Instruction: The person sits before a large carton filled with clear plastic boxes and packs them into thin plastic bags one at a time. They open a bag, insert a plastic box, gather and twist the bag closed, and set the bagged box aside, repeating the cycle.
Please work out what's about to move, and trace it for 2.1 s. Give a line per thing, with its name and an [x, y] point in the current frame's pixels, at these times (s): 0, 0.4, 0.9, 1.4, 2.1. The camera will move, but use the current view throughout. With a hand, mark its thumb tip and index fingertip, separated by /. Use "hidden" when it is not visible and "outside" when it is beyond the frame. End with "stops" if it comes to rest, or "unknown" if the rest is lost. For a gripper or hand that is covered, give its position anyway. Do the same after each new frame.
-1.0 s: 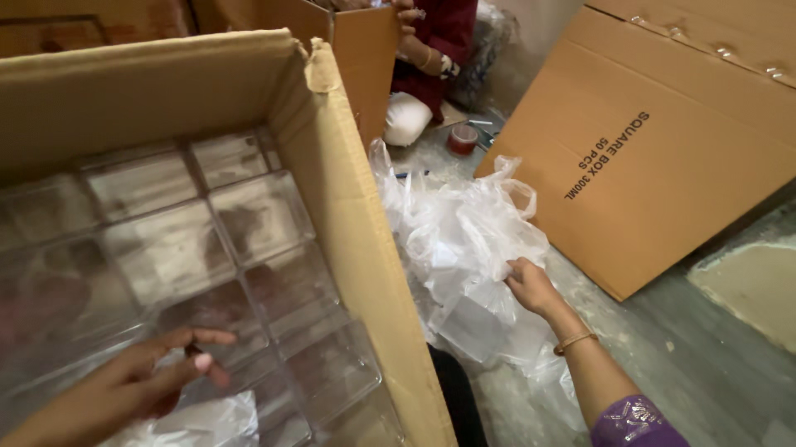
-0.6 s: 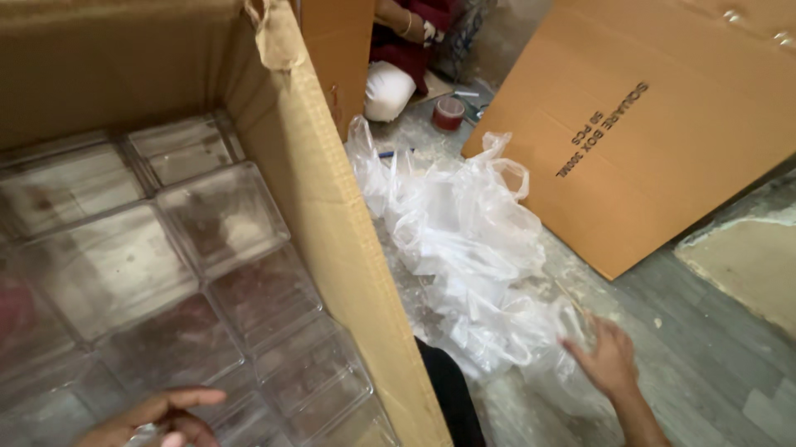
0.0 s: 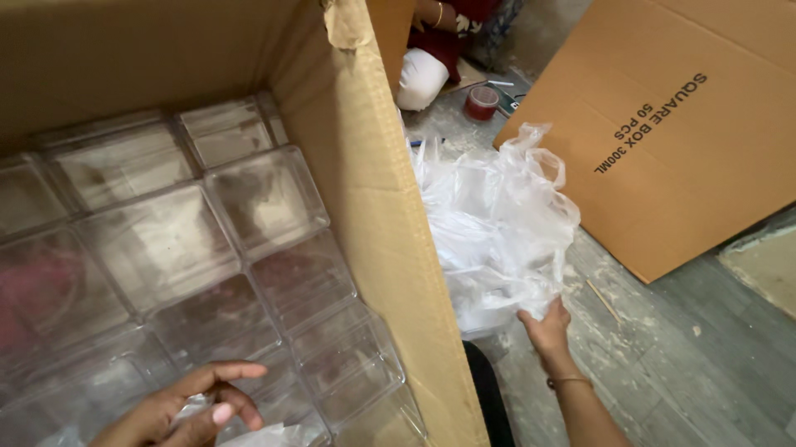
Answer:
pile of thin white plastic bags: [491, 236] [492, 232] [518, 186] [513, 173] [497, 189]
thin translucent plastic bag: [255, 436] [212, 424] [188, 411] [162, 399] [224, 417]
left hand: [228, 407]/[247, 377] [160, 363]/[174, 351] [190, 396]/[199, 380] [201, 364]/[211, 352] [153, 302]/[204, 287]
right hand: [518, 317]/[552, 291] [465, 327]/[523, 300] [479, 245]/[509, 226] [487, 184]/[515, 152] [273, 343]/[272, 331]

